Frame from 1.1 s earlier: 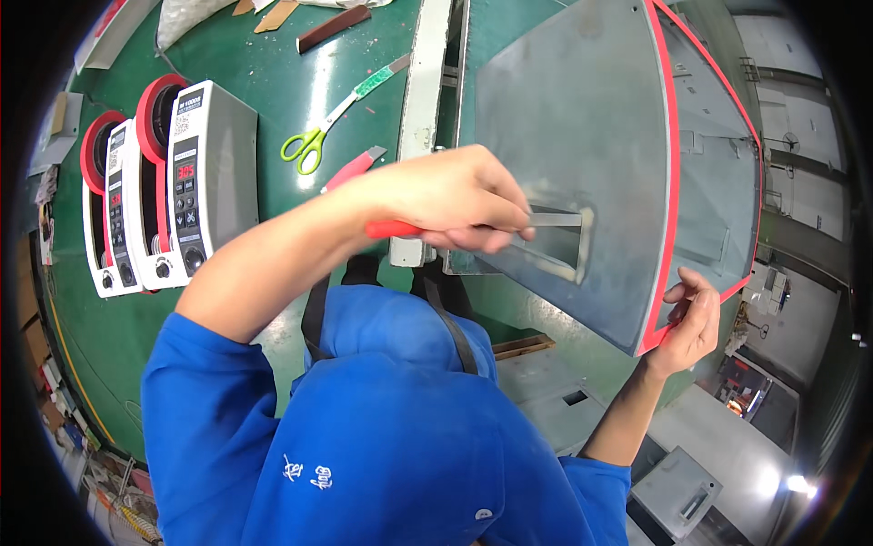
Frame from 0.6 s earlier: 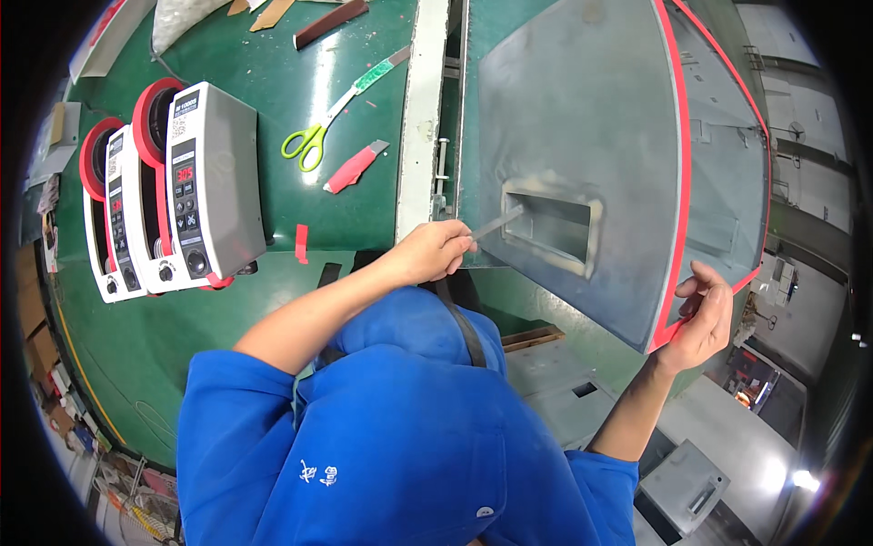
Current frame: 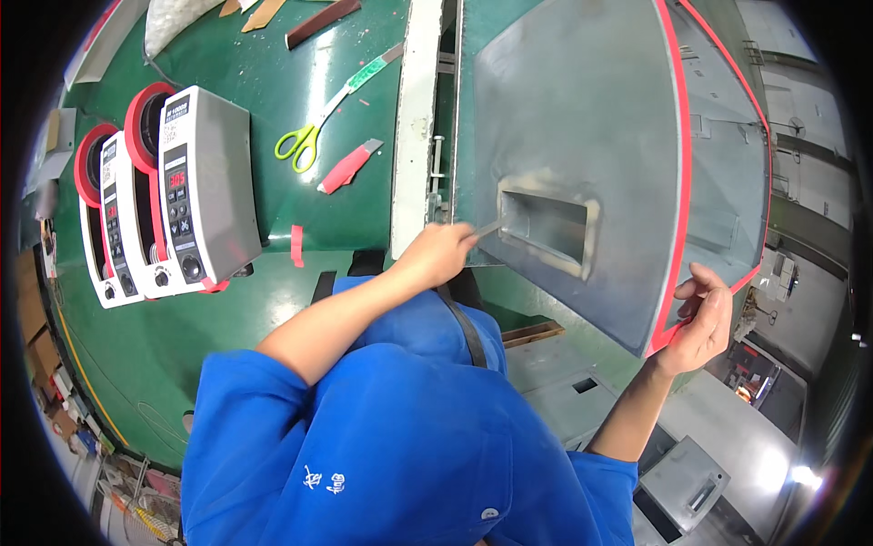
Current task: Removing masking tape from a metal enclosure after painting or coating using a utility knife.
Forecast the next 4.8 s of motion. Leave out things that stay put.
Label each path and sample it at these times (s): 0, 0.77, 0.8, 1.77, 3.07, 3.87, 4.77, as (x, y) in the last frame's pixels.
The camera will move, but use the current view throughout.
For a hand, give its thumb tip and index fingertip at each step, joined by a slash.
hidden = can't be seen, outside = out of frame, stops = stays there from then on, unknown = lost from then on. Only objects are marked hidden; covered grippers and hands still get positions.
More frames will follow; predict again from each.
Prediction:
metal file with red handle: (482, 232) (476, 253) (475, 254) (484, 240) (487, 200) (488, 221) (468, 239)
left hand: (473, 241)/(470, 242) (469, 266)/(465, 281) (469, 266)/(467, 279) (473, 255)/(478, 264) (480, 197)/(469, 193) (478, 221)/(463, 217) (461, 246)/(450, 246)

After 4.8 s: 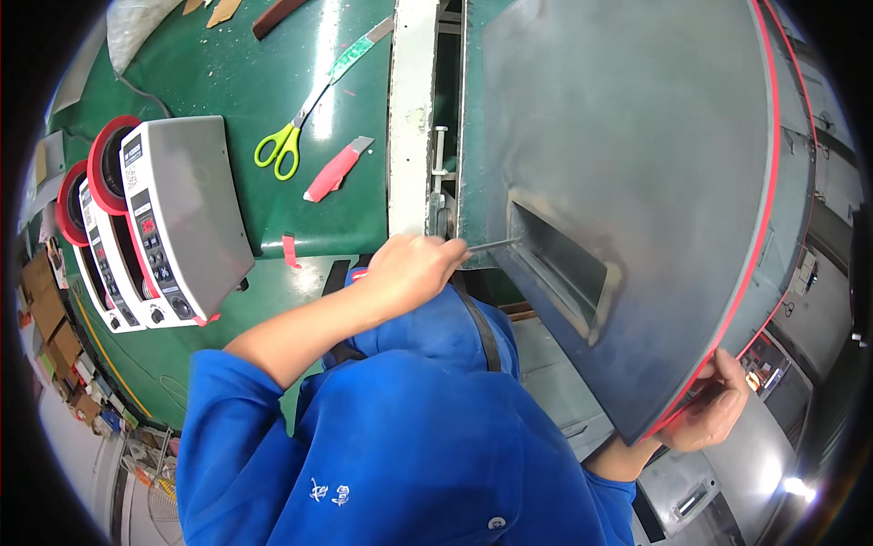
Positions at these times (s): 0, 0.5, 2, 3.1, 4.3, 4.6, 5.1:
left hand: (466, 257)/(455, 255) (450, 281)/(475, 250) (454, 259)/(460, 252) (453, 253)/(461, 238) (443, 264)/(463, 246) (436, 257)/(456, 241) (440, 257)/(459, 241)
right hand: (735, 399)/(724, 350) (730, 413)/(725, 359) (725, 412)/(722, 361) (674, 413)/(742, 374) (726, 418)/(714, 378) (727, 415)/(714, 375) (721, 415)/(718, 372)

